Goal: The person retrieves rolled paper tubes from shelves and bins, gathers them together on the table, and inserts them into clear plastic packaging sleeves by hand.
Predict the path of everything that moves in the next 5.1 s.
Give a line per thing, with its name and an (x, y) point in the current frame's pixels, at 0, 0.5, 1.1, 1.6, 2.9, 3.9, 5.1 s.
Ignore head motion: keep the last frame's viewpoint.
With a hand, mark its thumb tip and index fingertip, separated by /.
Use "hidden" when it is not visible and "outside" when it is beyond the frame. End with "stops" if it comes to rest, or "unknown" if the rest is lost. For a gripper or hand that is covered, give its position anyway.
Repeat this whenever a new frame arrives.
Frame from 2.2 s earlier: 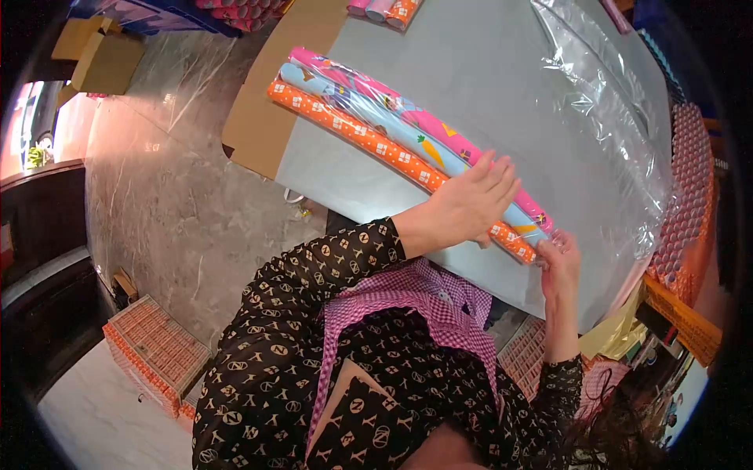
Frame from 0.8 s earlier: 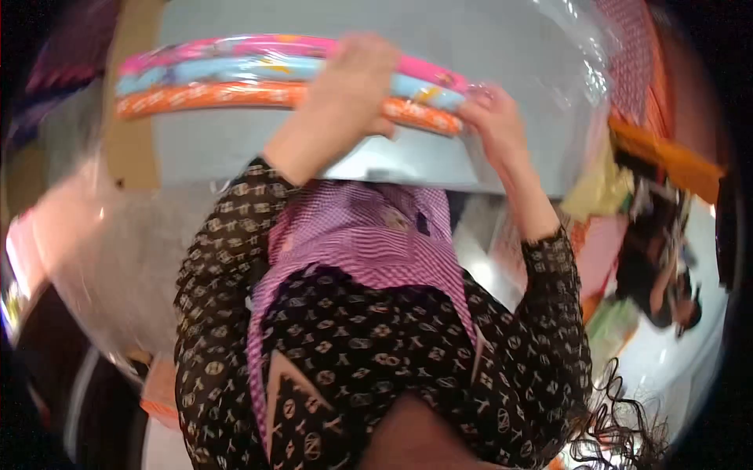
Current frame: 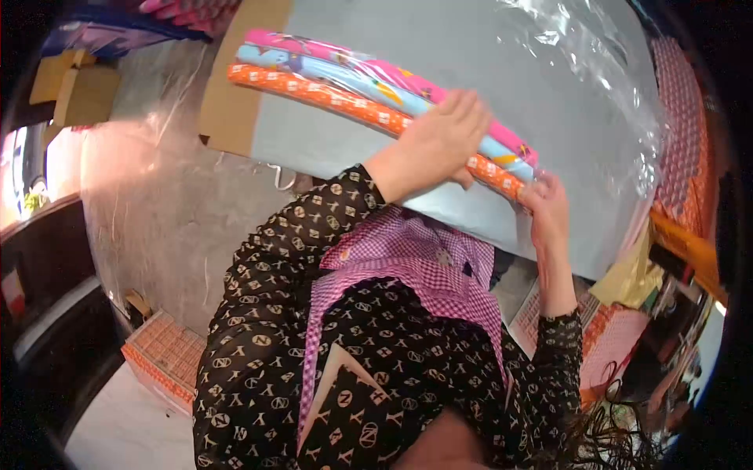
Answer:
right hand: (521, 189)/(531, 169) (520, 184)/(525, 170) (518, 188)/(530, 172) (516, 185)/(528, 172) (534, 185)/(537, 179) (532, 170)/(535, 167) (532, 169)/(536, 166)

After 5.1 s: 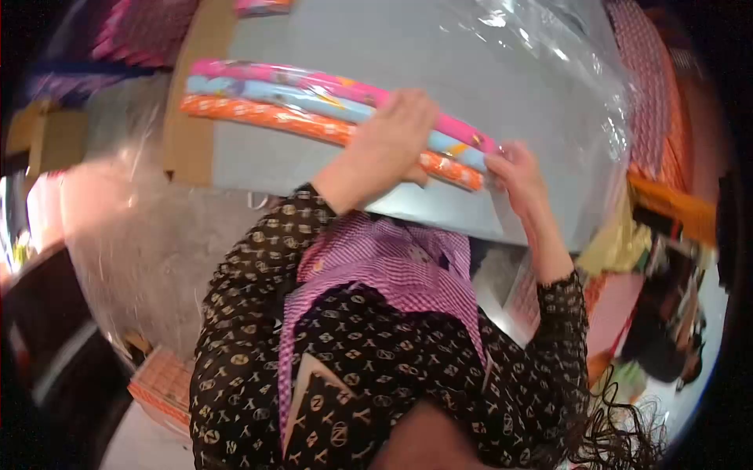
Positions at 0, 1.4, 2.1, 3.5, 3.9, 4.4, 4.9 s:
three patterned paper rolls in clear sleeve: (341, 108) (333, 99) (336, 98) (335, 108) (374, 107) (350, 110) (355, 100)
left hand: (422, 179)/(434, 110) (424, 176)/(432, 104) (423, 177)/(434, 107) (422, 176)/(433, 105) (426, 173)/(440, 98) (348, 78)/(320, 31) (170, 80)/(194, 72)
right hand: (488, 155)/(493, 151) (490, 173)/(502, 154) (482, 168)/(496, 153) (528, 166)/(525, 163) (504, 179)/(524, 122) (500, 163)/(503, 131) (512, 166)/(516, 146)

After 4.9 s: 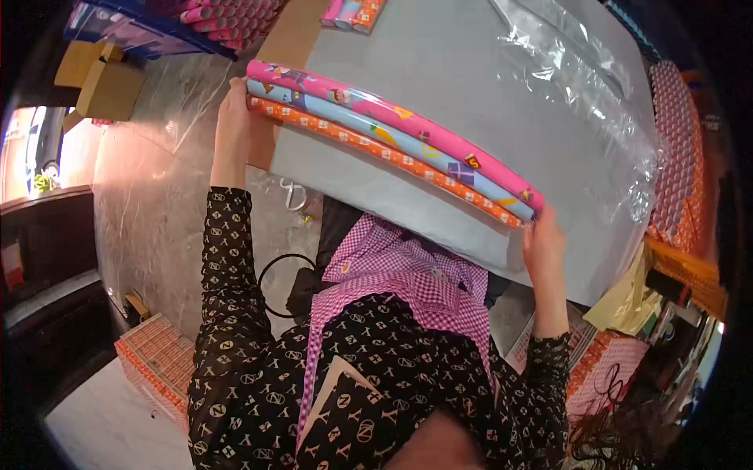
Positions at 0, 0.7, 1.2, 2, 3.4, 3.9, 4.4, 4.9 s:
three patterned paper rolls in clear sleeve: (398, 137) (399, 141) (420, 139) (413, 135) (414, 135) (400, 129) stops
left hand: (235, 79)/(257, 77) (252, 69)/(259, 67) (286, 74)/(282, 61) (388, 161)/(391, 105) (456, 196)/(476, 132) (451, 198)/(474, 131) stops
right hand: (529, 221)/(536, 203) (530, 221)/(539, 210) (531, 209)/(535, 194) (535, 203)/(541, 191) (536, 199)/(542, 193) (534, 194)/(543, 193) (533, 191)/(543, 190) (532, 200)/(541, 196)

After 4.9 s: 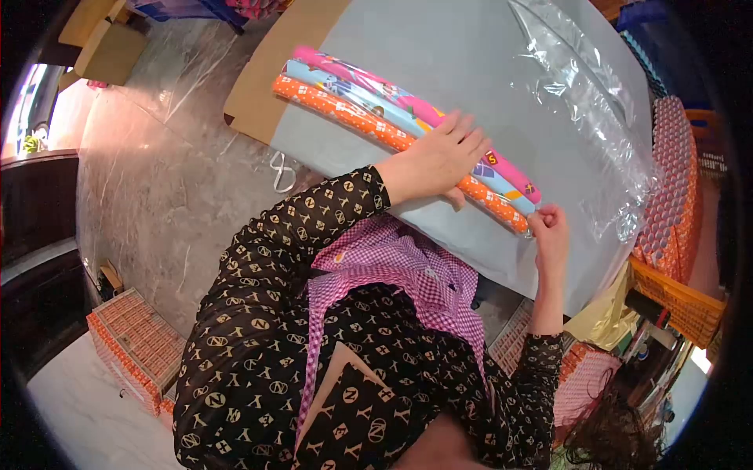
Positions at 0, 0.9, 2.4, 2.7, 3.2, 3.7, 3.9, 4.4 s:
three patterned paper rolls in clear sleeve: (412, 127) (422, 132) (455, 143) (430, 131) (411, 121) (421, 127) (427, 129) (447, 135)
left hand: (456, 202)/(485, 142) (462, 200)/(490, 145) (513, 210)/(540, 166) (533, 220)/(543, 200) (534, 209)/(531, 201) (536, 207)/(533, 200) (540, 210)/(546, 202) (543, 210)/(541, 204)
right hand: (531, 214)/(539, 211) (529, 203)/(533, 201) (537, 211)/(539, 212) (547, 206)/(542, 204) (570, 225)/(562, 209) (552, 217)/(558, 205) (555, 213)/(560, 220) (559, 229)/(572, 211)

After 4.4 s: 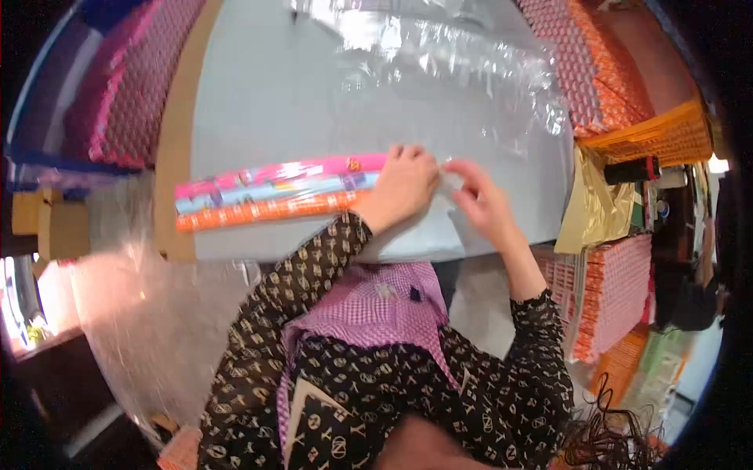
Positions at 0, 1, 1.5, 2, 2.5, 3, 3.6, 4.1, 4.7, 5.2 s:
three patterned paper rolls in clear sleeve: (304, 187) (295, 183) (274, 161) (228, 134) (224, 72) (222, 37) (223, 34) stops
left hand: (436, 181)/(433, 175) (420, 168)/(422, 143) (216, 249)/(194, 207) (223, 243)/(191, 213) (227, 129)/(197, 116) (232, 72)/(204, 67) (225, 59)/(196, 56) (232, 67)/(196, 61) (235, 70)/(208, 59) (237, 68)/(204, 56)
right hand: (457, 188)/(457, 163) (423, 191)/(430, 190) (362, 116)/(370, 115) (271, 55)/(275, 54) (246, 28)/(253, 19) (318, 121)/(311, 110) (407, 211)/(400, 202) stops

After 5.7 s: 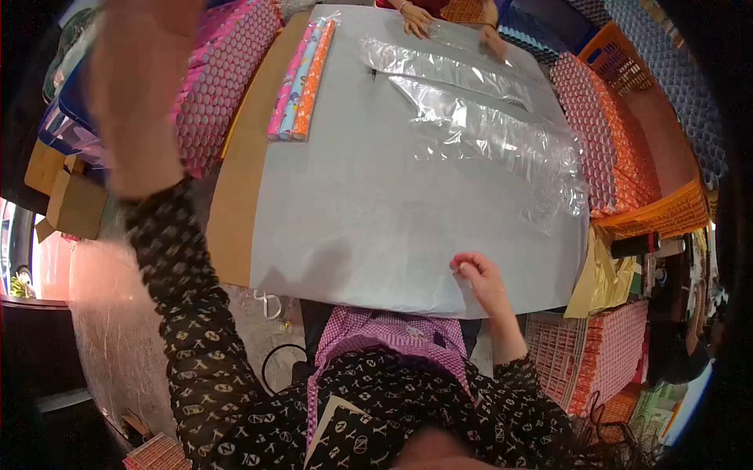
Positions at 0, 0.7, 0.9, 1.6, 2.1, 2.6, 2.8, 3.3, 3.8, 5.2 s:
left hand: (214, 8)/outside (80, 266)/(48, 200) (107, 348)/(54, 287) (380, 310)/(370, 134) (356, 214)/(349, 148) (351, 232)/(343, 208) (359, 235)/(355, 214) (357, 234)/(353, 215) (372, 237)/(362, 218) (359, 236)/(355, 217)

